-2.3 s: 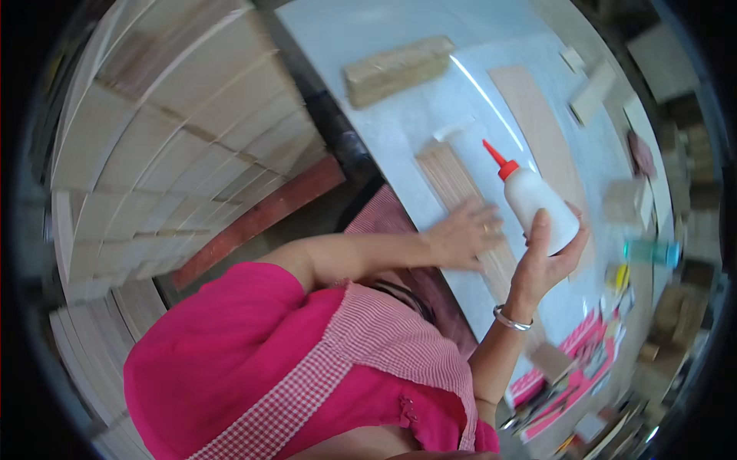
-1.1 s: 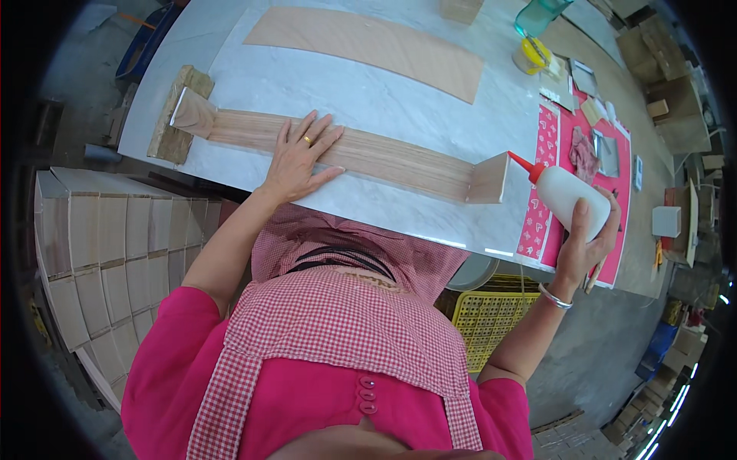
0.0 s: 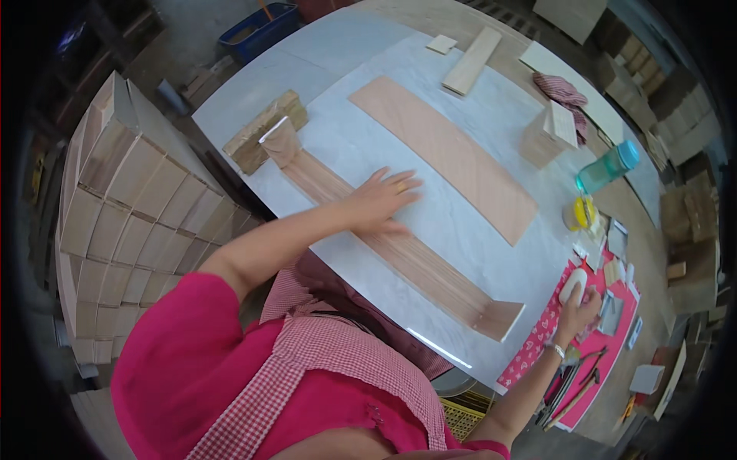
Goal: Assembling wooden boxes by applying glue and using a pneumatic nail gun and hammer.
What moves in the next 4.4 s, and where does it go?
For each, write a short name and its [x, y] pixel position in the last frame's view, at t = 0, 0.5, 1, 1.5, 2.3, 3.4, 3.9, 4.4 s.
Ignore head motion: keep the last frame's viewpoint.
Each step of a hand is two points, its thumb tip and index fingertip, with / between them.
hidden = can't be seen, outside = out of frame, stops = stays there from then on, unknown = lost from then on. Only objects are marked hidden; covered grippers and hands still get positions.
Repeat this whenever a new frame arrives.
long pale wooden plank: [472, 60] [472, 53] [455, 45] [408, 75] [375, 285] [456, 351] [423, 288] [424, 288]
left hand: [405, 234]/[418, 197] [472, 97]/[451, 82] [432, 64]/[452, 74] [349, 164]/[404, 168] [353, 197]/[397, 250] [339, 201]/[354, 199] [346, 181]/[358, 182] [349, 204]/[370, 196]
right hand: [579, 286]/[589, 289] [550, 362]/[555, 362] [544, 371]/[549, 374] [526, 362]/[536, 354] [483, 287]/[494, 276] [529, 338]/[533, 328] [566, 370]/[562, 367] [569, 395]/[557, 390]

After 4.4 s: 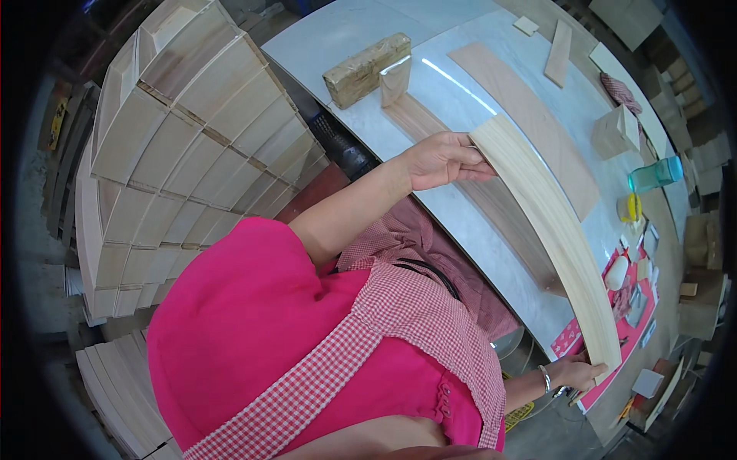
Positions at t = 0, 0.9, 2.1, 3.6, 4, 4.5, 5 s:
long pale wooden plank: [562, 236] [557, 212] [525, 219] [564, 152] [527, 145] [526, 192] [518, 186]
left hand: [480, 152]/[496, 149] [468, 130]/[480, 124] [442, 101]/[468, 98] [590, 291]/[614, 263] [572, 267]/[600, 235] [558, 282]/[585, 250] [557, 281]/[585, 251]
right hand: [609, 365]/[597, 361] [601, 362]/[610, 359] [593, 356]/[602, 355] [589, 331]/[603, 323] [542, 293]/[575, 269] [533, 279]/[565, 252] [533, 278]/[564, 252]

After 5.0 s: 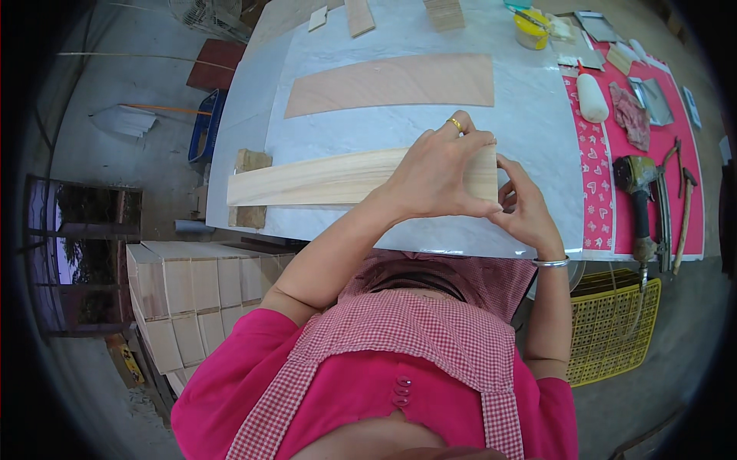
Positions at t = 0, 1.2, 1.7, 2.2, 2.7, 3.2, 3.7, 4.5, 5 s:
long pale wooden plank: [359, 176] [366, 175] [365, 174] [360, 174] [363, 174] [364, 173] [360, 173] [356, 163] [355, 158]
pneumatic nail gun: [639, 198] [639, 198] [639, 198] [639, 198] [639, 198] [639, 198] [639, 198] [660, 176] [600, 191]
right hand: [485, 213]/[493, 157] [488, 210]/[497, 194] [481, 204]/[509, 164] [493, 230]/[514, 187] [494, 145]/[474, 154] [494, 171]/[485, 152] [494, 194]/[494, 151] [653, 199]/[664, 186] [593, 236]/[615, 192]

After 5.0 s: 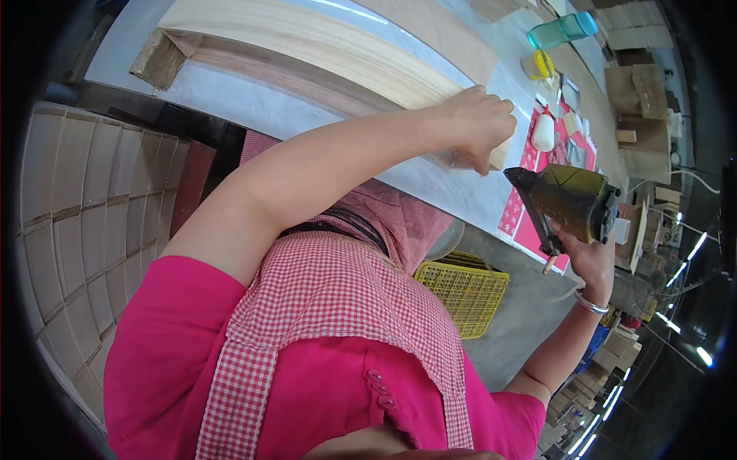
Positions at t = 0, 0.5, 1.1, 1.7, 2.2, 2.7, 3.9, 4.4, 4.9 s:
wooden box frame with end pieces: [322, 92] [322, 92] [322, 92] [322, 92] [322, 92] [424, 134] [385, 127] [388, 128] [393, 132]
long pale wooden plank: [351, 53] [351, 54] [349, 53] [352, 56] [361, 60] [465, 110] [434, 109] [425, 106] [429, 110]
pneumatic nail gun: [564, 201] [561, 195] [570, 161] [570, 154] [590, 208] [602, 235] [489, 54] [481, 48] [492, 51]
left hand: [479, 167]/[491, 132] [480, 166]/[491, 132] [483, 168]/[482, 133] [481, 170]/[482, 134] [353, 133]/[361, 101] [461, 183]/[468, 160] [384, 52]/[366, 61] [366, 81]/[380, 56] [368, 105]/[383, 50]
right hand: [553, 225]/[570, 206] [549, 217]/[565, 200] [560, 183]/[571, 167] [561, 175]/[571, 158] [575, 226]/[591, 209] [591, 253]/[599, 248] [513, 119]/[527, 63] [503, 112]/[514, 56] [511, 113]/[523, 74]

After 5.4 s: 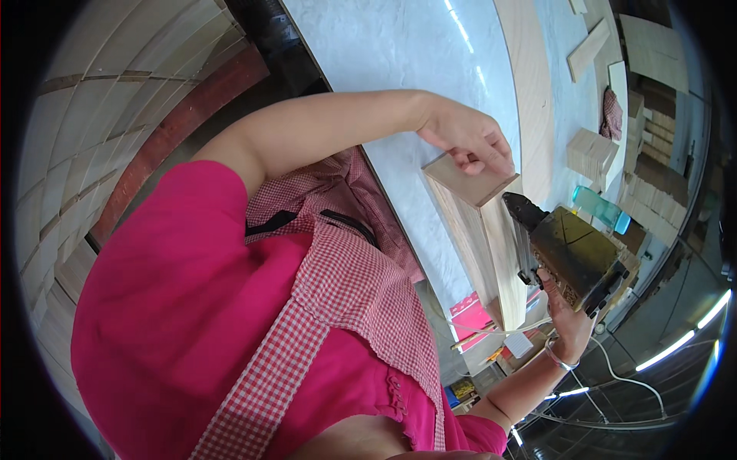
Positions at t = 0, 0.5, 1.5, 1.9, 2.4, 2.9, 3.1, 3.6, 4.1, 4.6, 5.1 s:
wooden box frame with end pieces: [469, 244] [469, 243] [468, 243] [468, 242] [472, 256] [474, 254] [474, 254] [474, 253] [476, 248] [455, 228] [432, 190]
long pale wooden plank: [503, 253] [503, 252] [507, 252] [506, 251] [508, 261] [506, 271] [504, 270] [503, 271] [511, 255] [522, 219] [503, 183]
pneumatic nail gun: [569, 252] [569, 251] [583, 236] [584, 231] [576, 249] [554, 273] [553, 272] [553, 271] [568, 328] [493, 338] [485, 313]
left hand: [504, 180]/[500, 177] [509, 178]/[501, 178] [509, 178]/[501, 179] [507, 177]/[502, 179] [470, 203]/[501, 160] [468, 174]/[495, 151] [467, 173]/[495, 151] [469, 177]/[494, 152] [465, 169]/[486, 145] [436, 114]/[435, 94] [436, 59]/[421, 44]
right hand: [540, 286]/[567, 265] [536, 285]/[572, 262] [558, 261]/[588, 250] [563, 254]/[576, 248] [550, 261]/[580, 241] [530, 286]/[570, 263] [529, 284]/[564, 263] [525, 283]/[556, 263] [549, 327]/[549, 328] [485, 329]/[499, 331] [477, 311]/[490, 316]

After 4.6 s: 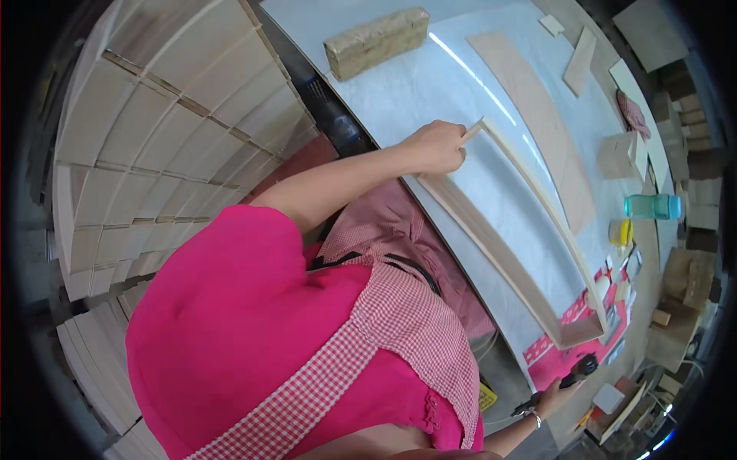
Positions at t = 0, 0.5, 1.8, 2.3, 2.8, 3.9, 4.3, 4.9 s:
white glue bottle with red nozzle: [601, 287] [601, 287] [599, 293] [491, 182] [494, 169] [543, 165] [563, 208] [584, 275]
wooden box frame with end pieces: [507, 255] [483, 233] [491, 239] [485, 226] stops
long pale wooden plank: [554, 215] [534, 200] stops
pneumatic nail gun: [572, 377] [563, 357] [550, 359] stops
left hand: [459, 152]/[457, 140] [450, 114]/[438, 108] [484, 261]/[497, 254] [480, 258]/[490, 253] [479, 263]/[492, 258] [484, 253]/[505, 247] [481, 250]/[504, 246] [477, 248]/[500, 242]
right hand: [565, 375]/[581, 375] [556, 361]/[570, 364] [603, 302]/[606, 301] [488, 179]/[516, 169] [489, 159]/[514, 156] [547, 152]/[562, 163] [570, 199]/[579, 211] [594, 271]/[597, 281]

